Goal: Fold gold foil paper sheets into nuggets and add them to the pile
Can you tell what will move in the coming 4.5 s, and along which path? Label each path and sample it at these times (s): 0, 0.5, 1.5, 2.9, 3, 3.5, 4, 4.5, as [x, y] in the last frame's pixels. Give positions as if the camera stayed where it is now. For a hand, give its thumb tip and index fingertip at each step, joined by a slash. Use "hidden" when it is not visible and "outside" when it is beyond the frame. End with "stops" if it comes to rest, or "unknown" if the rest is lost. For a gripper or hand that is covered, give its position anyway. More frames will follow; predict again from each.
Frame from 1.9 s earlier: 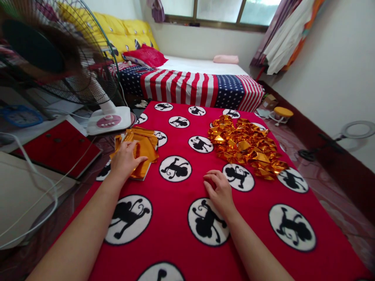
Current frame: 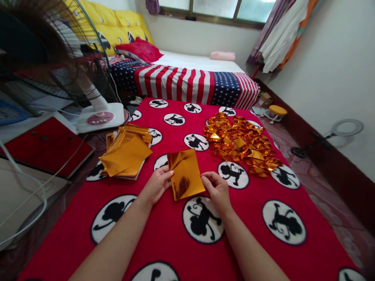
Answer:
gold foil sheet: [187, 178] [187, 178] [190, 179] [186, 184] [185, 193] [179, 194] [180, 183] [190, 184]
gold foil sheet: [186, 174] [186, 175] [189, 176] [187, 171] [185, 170] [181, 166] [168, 155] [163, 156]
left hand: [178, 173]/[179, 167] [177, 172]/[179, 166] [183, 176]/[182, 162] [179, 172]/[178, 178] [176, 170]/[176, 175] [170, 167]/[172, 172] [166, 165]/[163, 163] [168, 166]/[164, 164]
right hand: [203, 177]/[201, 179] [201, 180]/[202, 180] [199, 184]/[195, 171] [199, 185]/[204, 167] [201, 183]/[206, 166] [206, 180]/[205, 171] [186, 193]/[182, 193] [210, 186]/[203, 185]

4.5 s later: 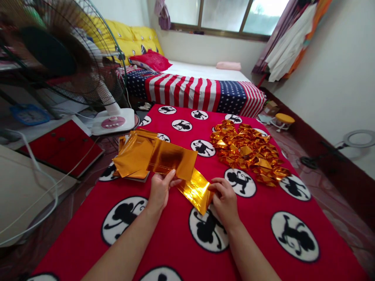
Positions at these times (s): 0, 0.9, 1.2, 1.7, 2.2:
gold foil sheet: [197, 190] [192, 185] [192, 173] [195, 188] [196, 182]
gold foil sheet: [172, 160] [136, 155] stops
right hand: [217, 193]/[210, 191] [213, 192]/[208, 189] [215, 189]/[211, 188] [217, 188]/[212, 187] [216, 183]/[221, 174]

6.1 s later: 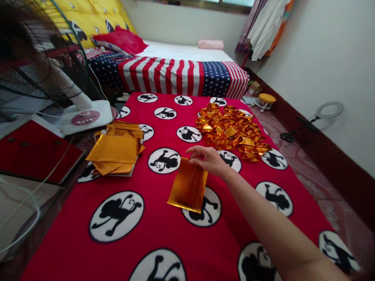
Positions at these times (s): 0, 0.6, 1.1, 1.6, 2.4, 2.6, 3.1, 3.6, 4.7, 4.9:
gold foil sheet: [188, 185] [185, 181] [186, 180] [186, 170] [184, 170] [184, 169] [184, 170] [184, 165] [183, 162] [181, 163]
right hand: [190, 161]/[186, 154] [203, 196]/[197, 184] [200, 204]/[193, 191] [195, 170]/[199, 175] [190, 168]/[193, 162] [193, 164]/[194, 167] [193, 163]/[195, 169] [195, 164]/[197, 164] [200, 165]/[196, 165] [198, 170]/[192, 169]

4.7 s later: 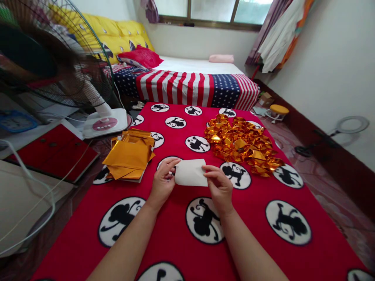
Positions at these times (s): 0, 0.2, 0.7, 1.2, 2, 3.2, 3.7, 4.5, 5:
left hand: [177, 175]/[181, 163] [178, 177]/[185, 175] [183, 182]/[183, 184] [181, 179]/[177, 182] [178, 173]/[175, 179] [179, 174]/[179, 172] [186, 177]/[182, 173] [183, 181]/[182, 173] [183, 182]/[182, 173]
right hand: [208, 177]/[205, 177] [206, 181]/[200, 180] [200, 181]/[200, 189] [200, 174]/[199, 176] [201, 173]/[202, 178] [201, 173]/[203, 174] [197, 173]/[200, 174] [195, 181]/[201, 174] [205, 181]/[206, 174]

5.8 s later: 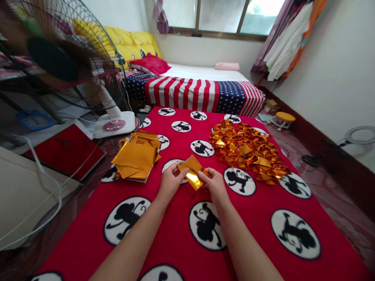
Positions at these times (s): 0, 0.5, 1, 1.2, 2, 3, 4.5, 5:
gold foil sheet: [193, 172] [195, 185] [193, 185] [196, 183] [191, 186] [192, 190] [187, 187] [198, 175]
left hand: [188, 169]/[184, 163] [192, 170]/[190, 170] [186, 165]/[188, 171] [194, 170]/[192, 171] [192, 175]/[191, 178] [183, 179]/[185, 182] [182, 173]/[182, 176] [191, 170]/[188, 170]
right hand: [198, 172]/[202, 176] [196, 175]/[195, 175] [198, 175]/[199, 183] [202, 172]/[202, 178] [200, 179]/[202, 181] [203, 181]/[203, 186] [208, 180]/[209, 184] [196, 175]/[195, 172]

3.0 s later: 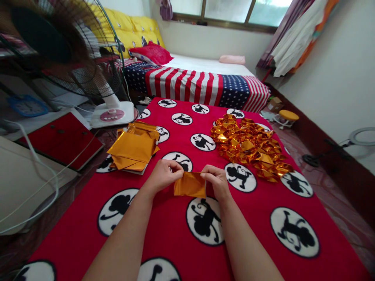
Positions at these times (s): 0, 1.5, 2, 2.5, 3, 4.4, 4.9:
gold foil sheet: [190, 184] [185, 180] [198, 169] [192, 188] [190, 188] [192, 189] [190, 193]
left hand: [182, 173]/[183, 176] [181, 166]/[181, 170] [191, 163]/[187, 164] [193, 170]/[190, 171] [193, 169]/[191, 170] [186, 161]/[189, 167] [195, 172]/[193, 163]
right hand: [202, 175]/[203, 180] [207, 174]/[208, 178] [195, 169]/[194, 166] [197, 171]/[198, 174] [198, 170]/[197, 173] [198, 174]/[198, 175] [195, 176]/[194, 178]

